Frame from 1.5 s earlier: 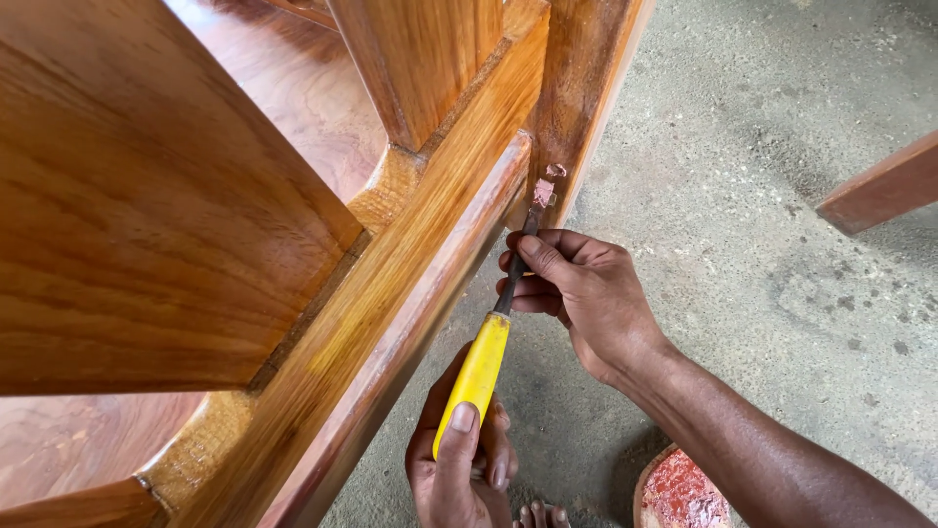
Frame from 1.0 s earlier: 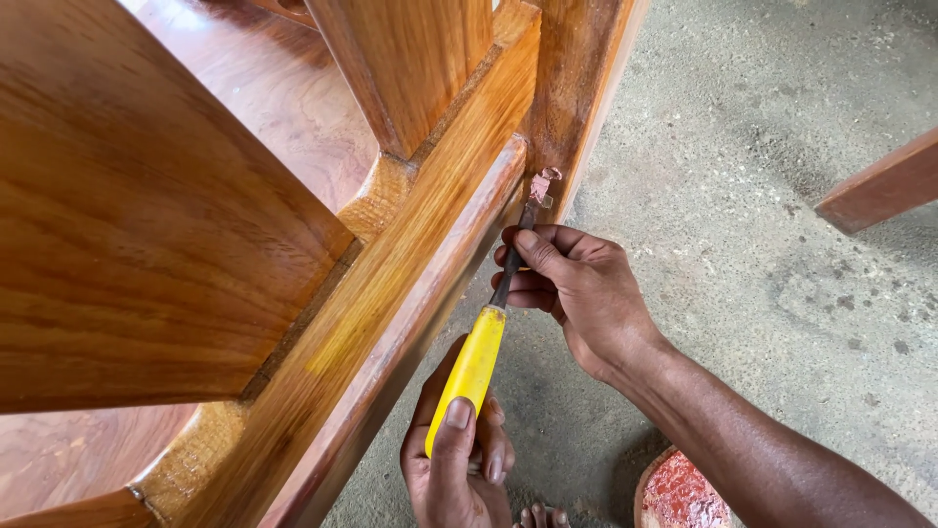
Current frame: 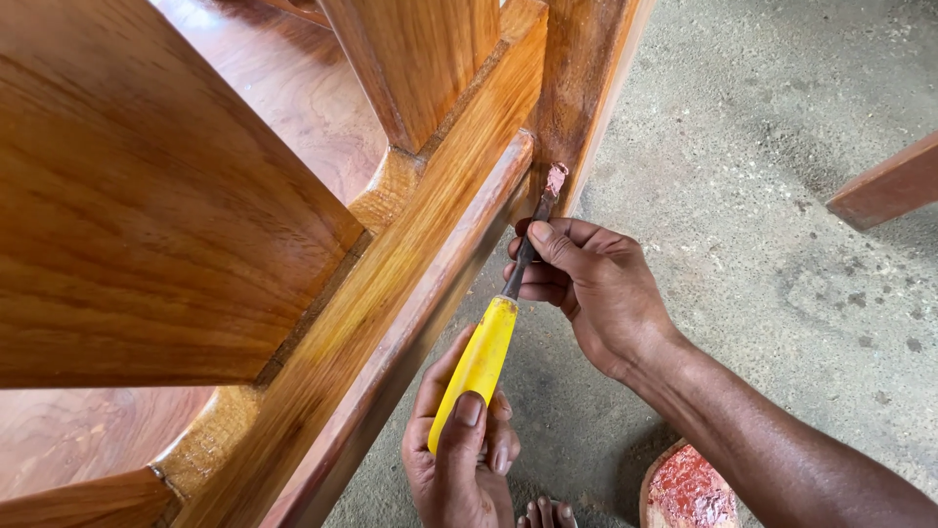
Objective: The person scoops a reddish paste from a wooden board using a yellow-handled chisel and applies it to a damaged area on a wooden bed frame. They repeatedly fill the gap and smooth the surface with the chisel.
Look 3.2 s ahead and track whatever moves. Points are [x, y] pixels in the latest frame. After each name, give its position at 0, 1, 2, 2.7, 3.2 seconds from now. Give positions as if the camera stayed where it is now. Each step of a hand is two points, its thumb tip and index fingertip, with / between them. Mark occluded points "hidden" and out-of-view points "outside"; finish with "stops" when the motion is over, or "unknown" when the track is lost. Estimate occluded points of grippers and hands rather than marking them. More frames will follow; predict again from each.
yellow-handled chisel: [500, 311] [765, 427] outside outside [752, 469]
wooden board with reddish paste: [689, 491] [654, 429] [702, 475] [703, 408] [637, 400]
left hand: [471, 392]/[471, 340] [634, 487]/[609, 413] [691, 435]/[700, 444] [666, 372]/[720, 374] [580, 363]/[639, 345]
right hand: [540, 228]/[525, 239] [735, 394]/[727, 376] outside [833, 500]/[834, 480] [734, 460]/[749, 456]

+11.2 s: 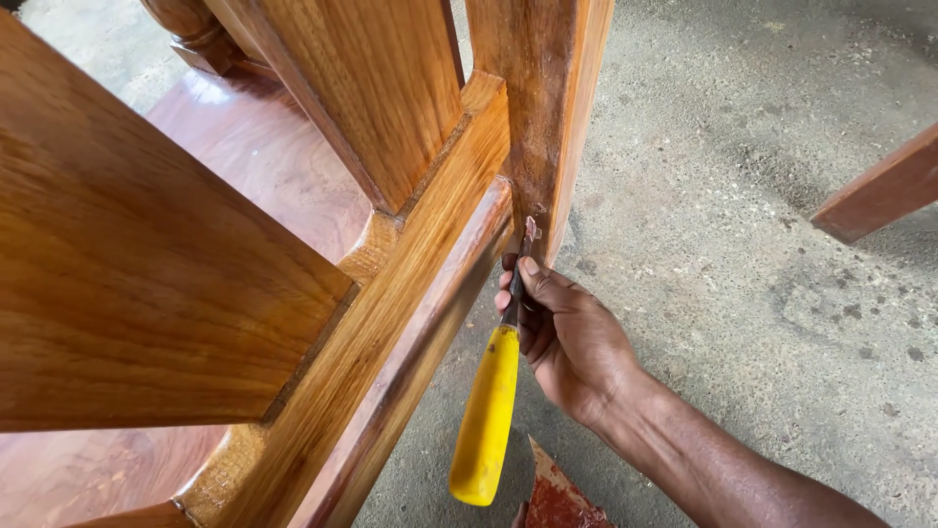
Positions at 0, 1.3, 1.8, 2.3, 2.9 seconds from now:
yellow-handled chisel: [503, 349] [499, 356] [502, 361] [637, 330] [655, 433]
wooden board with reddish paste: hidden hidden hidden [544, 409] [545, 380]
right hand: [532, 261]/[508, 269] [530, 262]/[505, 265] [516, 265]/[494, 270] [624, 331]/[618, 324] [623, 422]/[622, 405]

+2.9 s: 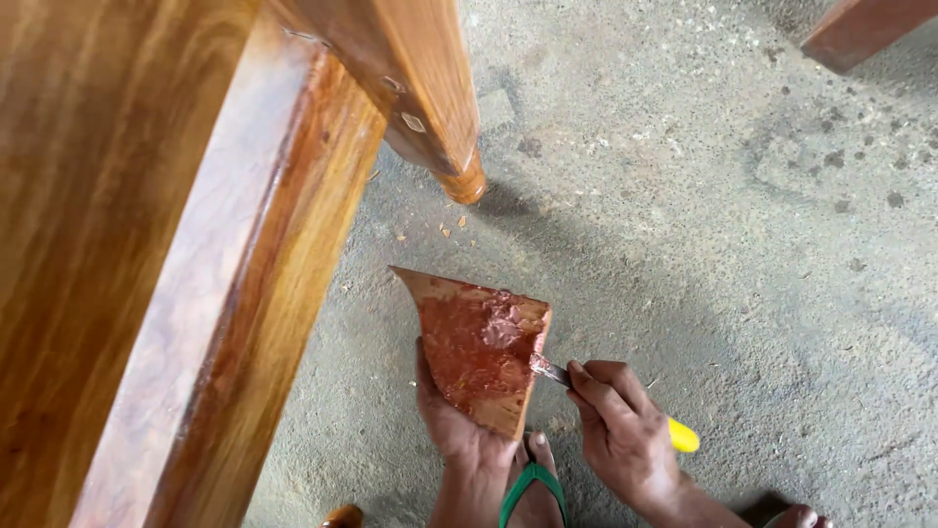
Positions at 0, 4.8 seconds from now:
yellow-handled chisel: [608, 402] [401, 344]
right hand: [574, 388]/[571, 372] [438, 197]/[409, 175]

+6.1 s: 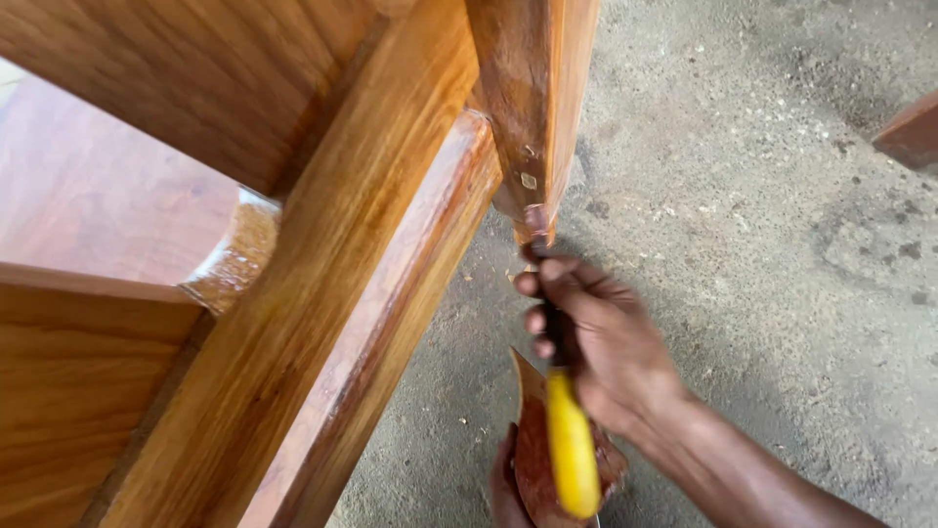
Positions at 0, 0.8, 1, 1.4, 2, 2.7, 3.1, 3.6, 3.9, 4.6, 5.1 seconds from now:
yellow-handled chisel: [558, 370] [788, 409] [781, 410] [769, 391] [760, 388] [666, 385] [572, 296] [578, 283] [586, 283] [518, 248] [521, 245]
wooden board with reddish paste: [545, 462] [559, 399] [561, 394] [575, 393] [567, 389] [541, 411] [483, 422] [465, 382] stops
left hand: [503, 461]/[556, 435] [489, 399]/[527, 371] [486, 395]/[524, 367] [505, 403]/[542, 382] [495, 397]/[531, 374] [481, 399]/[516, 379] [427, 417]/[446, 406] [521, 300]/[520, 275] [538, 266]/[540, 244] [515, 221]/[511, 204] [515, 221]/[512, 202]
right hand: [554, 272]/[540, 263] [684, 407]/[667, 392] [682, 419]/[660, 406] [672, 424]/[652, 409] [671, 424]/[648, 404] [646, 378]/[633, 373] [551, 283]/[556, 276] [539, 257]/[548, 258] [555, 257]/[559, 255] [521, 221]/[530, 226] [522, 223]/[529, 229]

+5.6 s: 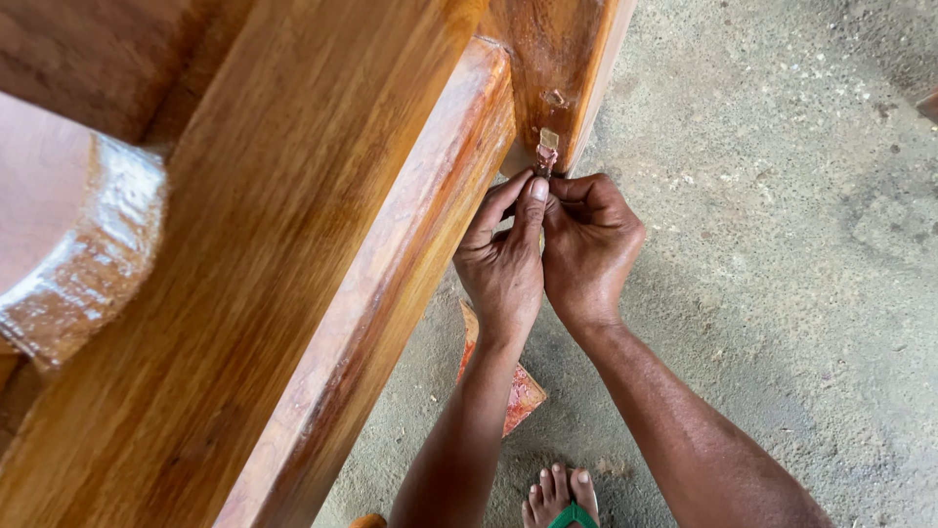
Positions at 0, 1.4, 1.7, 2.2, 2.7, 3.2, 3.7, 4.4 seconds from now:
yellow-handled chisel: [544, 205] [565, 290] [601, 289] [603, 286] [617, 288] [641, 286] [715, 320] [658, 358]
wooden board with reddish paste: [498, 384] [498, 384] [498, 384] [498, 384] [498, 384] [498, 384] [498, 384] [496, 360]
left hand: [539, 187]/[536, 166] [514, 196]/[529, 213] [523, 193]/[531, 191] [525, 196]/[522, 175] [533, 200]/[529, 178] [553, 199]/[548, 178] [531, 393]/[447, 363] [505, 412]/[456, 377]
right hand: [544, 188]/[553, 197] [565, 277]/[562, 210] [581, 260]/[563, 211] [577, 237]/[546, 208] [589, 240]/[562, 212] [608, 235]/[581, 213] [716, 292]/[675, 271] [612, 373]/[586, 357]

